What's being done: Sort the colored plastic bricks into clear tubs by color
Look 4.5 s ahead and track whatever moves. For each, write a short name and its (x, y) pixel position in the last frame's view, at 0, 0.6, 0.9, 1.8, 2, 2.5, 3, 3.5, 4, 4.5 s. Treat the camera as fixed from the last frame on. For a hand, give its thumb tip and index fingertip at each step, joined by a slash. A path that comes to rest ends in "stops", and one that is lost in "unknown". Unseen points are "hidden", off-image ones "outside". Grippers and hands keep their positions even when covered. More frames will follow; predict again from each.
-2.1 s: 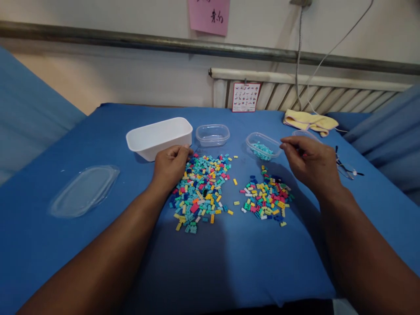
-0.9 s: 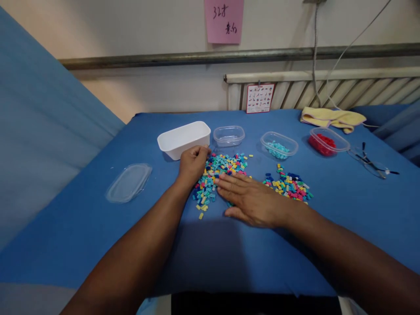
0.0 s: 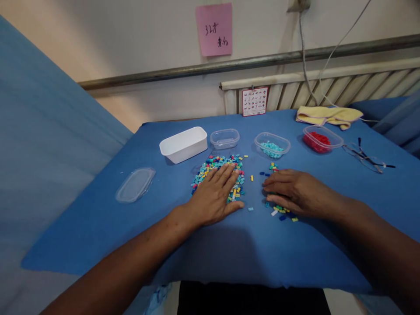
small pile of mixed bricks: (279, 192) (285, 186) (288, 190) (281, 183) stops
left hand: (246, 207)/(239, 173) (248, 195)/(242, 170) (238, 197)/(230, 173) (273, 228)/(270, 194) (259, 215)/(260, 188) (318, 308)/(309, 271) unknown
right hand: (267, 202)/(260, 196) (269, 194)/(258, 184) (276, 180)/(267, 182) (272, 186)/(260, 183) (270, 190)/(258, 185) (267, 195)/(258, 193) (265, 203)/(262, 205) (257, 215)/(257, 217) (270, 183)/(267, 181) (261, 188)/(255, 187)

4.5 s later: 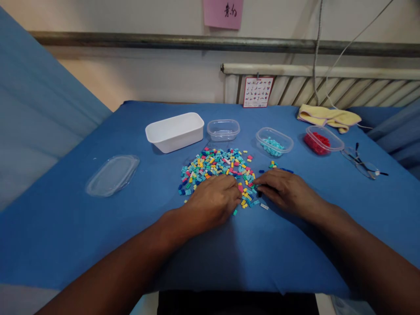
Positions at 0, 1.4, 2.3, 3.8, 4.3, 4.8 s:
left hand: (241, 200)/(237, 202) (236, 195)/(239, 192) unknown
right hand: (259, 188)/(253, 186) (268, 191)/(261, 189) (269, 181)/(267, 176) (235, 193)/(233, 183) (242, 189)/(233, 185) (241, 191)/(235, 187)

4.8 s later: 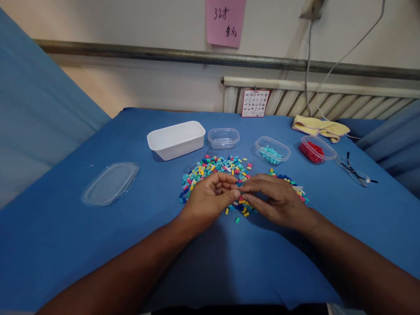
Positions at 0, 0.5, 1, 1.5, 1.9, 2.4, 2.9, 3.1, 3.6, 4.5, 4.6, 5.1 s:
small turquoise brick: (240, 190) (287, 150) (287, 149) hidden hidden hidden hidden hidden hidden hidden hidden hidden
pink brick: hidden hidden hidden hidden (241, 190) (244, 189) (243, 190) (242, 190) (239, 193) (240, 191) (241, 191) (255, 190)
left hand: (245, 195)/(236, 184) (230, 186)/(233, 185) (239, 202)/(245, 199) (241, 200)/(240, 201) (240, 199)/(242, 192) (243, 195)/(243, 190) (246, 195)/(242, 193) (244, 196)/(242, 191) (244, 199)/(241, 194) (241, 194)/(244, 186) (242, 195)/(241, 186) (237, 195)/(242, 190)
right hand: (245, 199)/(238, 195) (289, 155)/(286, 151) (290, 153)/(286, 150) (243, 201)/(243, 201) (244, 195)/(243, 196) (246, 188)/(244, 194) (244, 190)/(242, 196) (243, 190)/(241, 193) (240, 196)/(241, 200) (240, 200)/(240, 192) (240, 198)/(240, 194) (254, 194)/(254, 194)

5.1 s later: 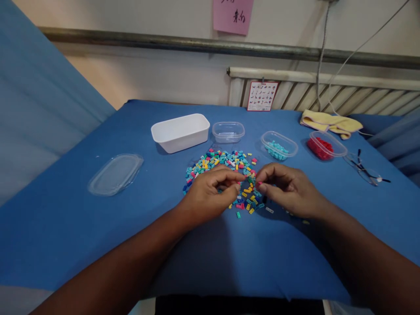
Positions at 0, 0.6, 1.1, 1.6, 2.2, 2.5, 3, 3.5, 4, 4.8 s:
small turquoise brick: hidden hidden hidden hidden hidden hidden hidden (265, 171) (289, 142) hidden
left hand: (240, 188)/(245, 184) (235, 194)/(234, 201) (232, 186)/(237, 187) (231, 186)/(237, 187) (235, 187)/(239, 190) (236, 188)/(239, 191) (240, 196)/(246, 198) (247, 210)/(251, 207) (247, 205)/(245, 207) (243, 190)/(242, 189)
right hand: (258, 188)/(257, 189) (264, 190)/(257, 190) (267, 193)/(262, 191) (260, 197)/(253, 197) (264, 197)/(256, 198) (260, 195)/(253, 196) (252, 199)/(251, 200) (269, 176)/(266, 173) (291, 145)/(289, 141) (254, 192)/(247, 188)

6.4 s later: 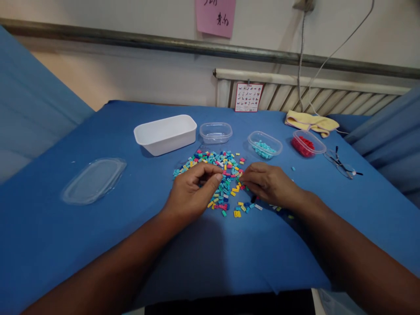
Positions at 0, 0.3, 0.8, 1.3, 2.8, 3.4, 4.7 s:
small turquoise brick: hidden hidden hidden hidden hidden (263, 155) (271, 141)
left hand: (222, 176)/(223, 174) (222, 177)/(224, 177) (224, 180)/(226, 179) (223, 180)/(226, 180) (226, 184)/(229, 184) (226, 183)/(228, 186) (222, 182)/(225, 185)
right hand: (246, 183)/(239, 184) (253, 175)/(245, 174) (245, 185)/(238, 181) (247, 183)/(243, 184) (249, 185)/(243, 186) (264, 155)/(263, 152) (274, 148)/(270, 144)

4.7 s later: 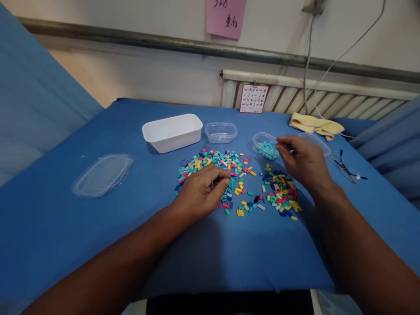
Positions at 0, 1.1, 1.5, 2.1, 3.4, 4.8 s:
right hand: (279, 150)/(275, 146) (258, 173)/(244, 168) (258, 176)/(245, 173) (258, 174)/(250, 173) (252, 176)/(246, 176) (239, 179)/(236, 169)

